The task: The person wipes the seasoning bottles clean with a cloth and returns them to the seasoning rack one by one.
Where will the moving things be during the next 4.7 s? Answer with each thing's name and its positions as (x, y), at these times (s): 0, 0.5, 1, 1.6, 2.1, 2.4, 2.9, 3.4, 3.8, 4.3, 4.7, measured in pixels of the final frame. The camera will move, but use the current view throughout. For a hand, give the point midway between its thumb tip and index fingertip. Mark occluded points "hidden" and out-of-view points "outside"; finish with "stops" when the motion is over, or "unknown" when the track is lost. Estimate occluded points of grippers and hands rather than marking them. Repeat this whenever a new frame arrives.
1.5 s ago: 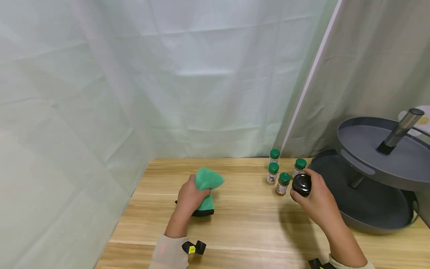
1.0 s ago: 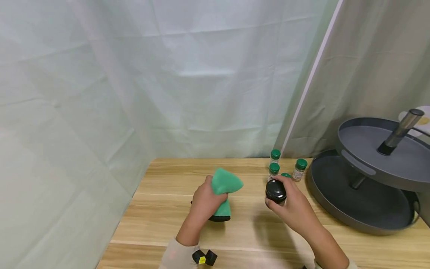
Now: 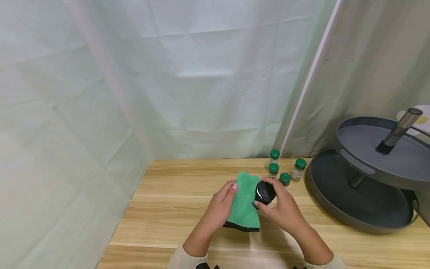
green cloth with black edge: (245, 203) (243, 208) (243, 207) (235, 206) (236, 206) (235, 207) (236, 208) (233, 207) (233, 207) (236, 209) (236, 210)
dark jar with blue label: (265, 194) (263, 195) (261, 194) (262, 197) (262, 197) (260, 198) (259, 202) (254, 206) (259, 198) (262, 196) (257, 203)
right hand: (251, 192) (250, 193) (252, 190) (250, 187) (247, 196) (246, 197) (242, 202) (239, 207) (245, 197) (247, 194) (240, 203)

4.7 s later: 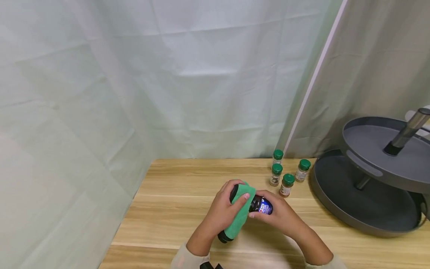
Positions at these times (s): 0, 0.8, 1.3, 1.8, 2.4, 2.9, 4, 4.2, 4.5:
green cloth with black edge: (240, 211) (237, 209) (239, 211) (238, 210) (235, 206) (243, 212) (245, 210) (245, 210) (249, 212)
dark jar with blue label: (261, 205) (261, 205) (264, 200) (261, 205) (259, 203) (261, 199) (263, 197) (262, 198) (267, 197)
left hand: (241, 189) (237, 186) (240, 188) (237, 186) (226, 179) (235, 184) (240, 186) (240, 186) (247, 190)
right hand: (243, 205) (245, 204) (248, 198) (244, 202) (246, 197) (252, 189) (257, 184) (258, 184) (266, 182)

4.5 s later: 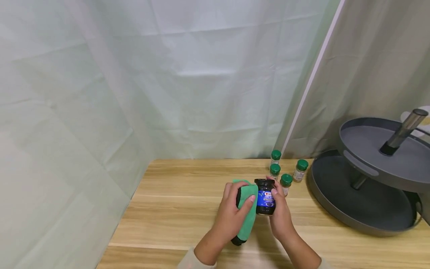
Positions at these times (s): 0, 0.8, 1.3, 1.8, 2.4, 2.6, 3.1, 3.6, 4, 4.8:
green cloth with black edge: (247, 211) (247, 211) (246, 210) (255, 217) (246, 210) (244, 209) (255, 216) (251, 212) (242, 206) (255, 215)
left hand: (245, 190) (245, 190) (243, 189) (255, 199) (241, 187) (240, 186) (253, 197) (248, 191) (238, 185) (255, 199)

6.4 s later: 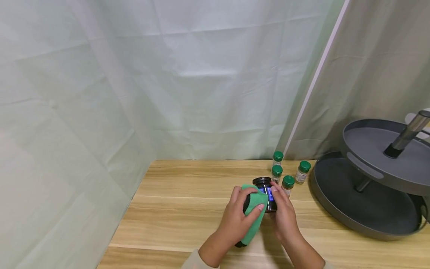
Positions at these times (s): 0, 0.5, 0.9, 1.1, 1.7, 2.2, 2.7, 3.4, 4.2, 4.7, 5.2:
green cloth with black edge: (255, 214) (247, 209) (252, 212) (257, 215) (246, 207) (248, 208) (248, 208) (237, 207) (240, 210) (247, 215) (251, 220)
dark jar with blue label: (266, 194) (263, 198) (265, 197) (266, 192) (261, 197) (262, 197) (261, 197) (256, 198) (267, 194) (272, 191) (275, 189)
left hand: (254, 198) (244, 190) (252, 197) (256, 202) (245, 191) (248, 194) (246, 191) (231, 181) (235, 184) (243, 191) (250, 198)
right hand: (266, 184) (260, 186) (264, 186) (266, 184) (259, 187) (256, 187) (254, 189) (251, 190) (264, 184) (271, 182) (275, 181)

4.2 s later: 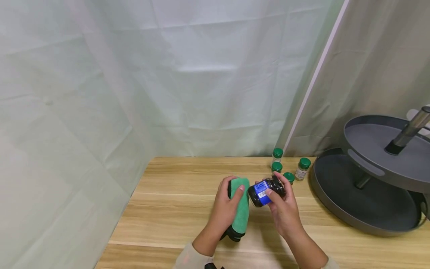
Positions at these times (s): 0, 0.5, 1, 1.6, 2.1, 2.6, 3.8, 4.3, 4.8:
green cloth with black edge: (239, 208) (246, 213) (250, 218) (246, 213) (245, 213) (250, 219) stops
dark jar with blue label: (266, 191) (271, 189) stops
left hand: (234, 182) (242, 189) (249, 195) (242, 188) (242, 189) (250, 196) (247, 192) stops
right hand: (263, 182) (270, 180) (274, 178) stops

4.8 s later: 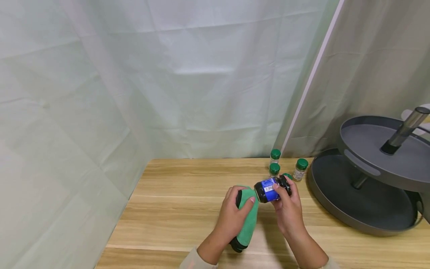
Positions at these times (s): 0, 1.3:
dark jar with blue label: (272, 190) (283, 177)
right hand: (271, 179) (282, 168)

